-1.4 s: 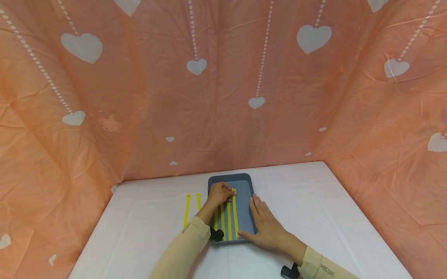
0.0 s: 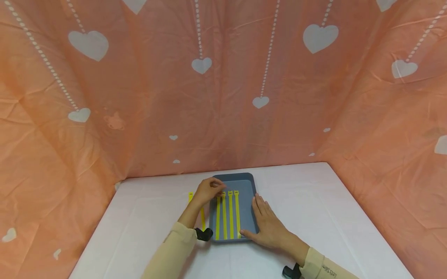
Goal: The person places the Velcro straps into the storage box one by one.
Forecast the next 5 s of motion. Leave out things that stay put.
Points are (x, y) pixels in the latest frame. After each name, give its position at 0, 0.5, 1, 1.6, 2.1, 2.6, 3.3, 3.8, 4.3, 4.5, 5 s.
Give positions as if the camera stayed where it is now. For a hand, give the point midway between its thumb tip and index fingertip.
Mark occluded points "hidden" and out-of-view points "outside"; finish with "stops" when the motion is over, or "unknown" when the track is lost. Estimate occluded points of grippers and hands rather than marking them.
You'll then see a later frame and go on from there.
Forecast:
yellow Velcro strap: (191, 198) (191, 198) (191, 198) (191, 198) (191, 198) (187, 215) (185, 216) (185, 215) (187, 215) (188, 214) (191, 214)
left hand: (222, 186) (209, 187) (197, 187) (188, 189) (187, 191) (187, 193) stops

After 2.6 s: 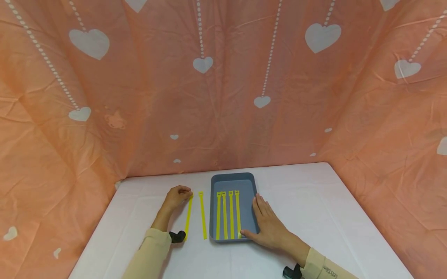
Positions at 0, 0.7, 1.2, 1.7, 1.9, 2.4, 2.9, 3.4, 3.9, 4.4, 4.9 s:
yellow Velcro strap: (189, 216) (186, 217) (186, 216) (189, 216) (190, 216) (193, 216) (195, 215) (196, 213) (198, 210) (203, 203) (209, 200)
left hand: (188, 193) (188, 195) (188, 196) (187, 197) (187, 196) (187, 196) (184, 194) (183, 191) (184, 186) (183, 181) (187, 179)

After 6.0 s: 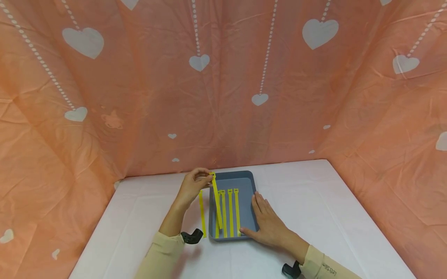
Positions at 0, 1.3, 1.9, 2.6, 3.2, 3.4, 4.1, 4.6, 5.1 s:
yellow Velcro strap: (217, 201) (239, 203) (243, 206) (244, 208) stops
left hand: (209, 175) (233, 177) (238, 181) (240, 186) (239, 188) stops

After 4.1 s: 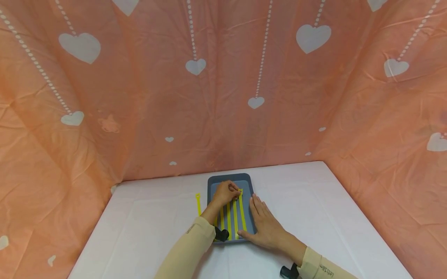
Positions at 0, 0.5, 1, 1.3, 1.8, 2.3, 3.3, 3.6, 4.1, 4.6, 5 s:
left hand: (237, 192) (236, 193) (236, 192) (235, 192) (232, 191) (223, 188) (200, 186) (195, 187) (192, 190) (192, 194) (193, 195)

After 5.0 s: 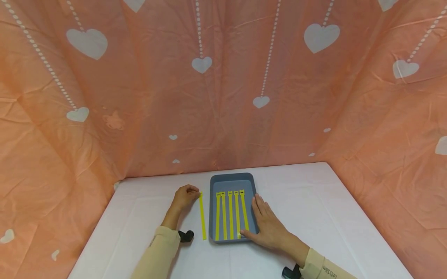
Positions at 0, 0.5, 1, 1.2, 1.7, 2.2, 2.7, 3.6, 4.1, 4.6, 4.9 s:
yellow Velcro strap: (203, 216) (200, 216) (200, 217) (201, 217) (202, 216) (203, 216) (203, 214) (199, 212) (199, 205) (207, 199) (213, 194)
left hand: (196, 193) (196, 194) (197, 195) (197, 196) (197, 195) (197, 195) (196, 191) (192, 187) (190, 181) (191, 174) (195, 170)

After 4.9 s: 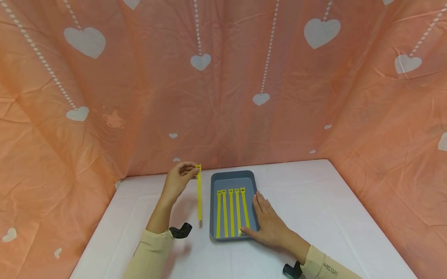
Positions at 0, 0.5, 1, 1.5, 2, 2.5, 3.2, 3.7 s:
yellow Velcro strap: (200, 195) (213, 193) (227, 194) (238, 197) (244, 197) (249, 199) (251, 204) (252, 207)
left hand: (195, 168) (209, 165) (222, 167) (231, 170) (236, 170) (239, 172) (244, 179) (244, 183)

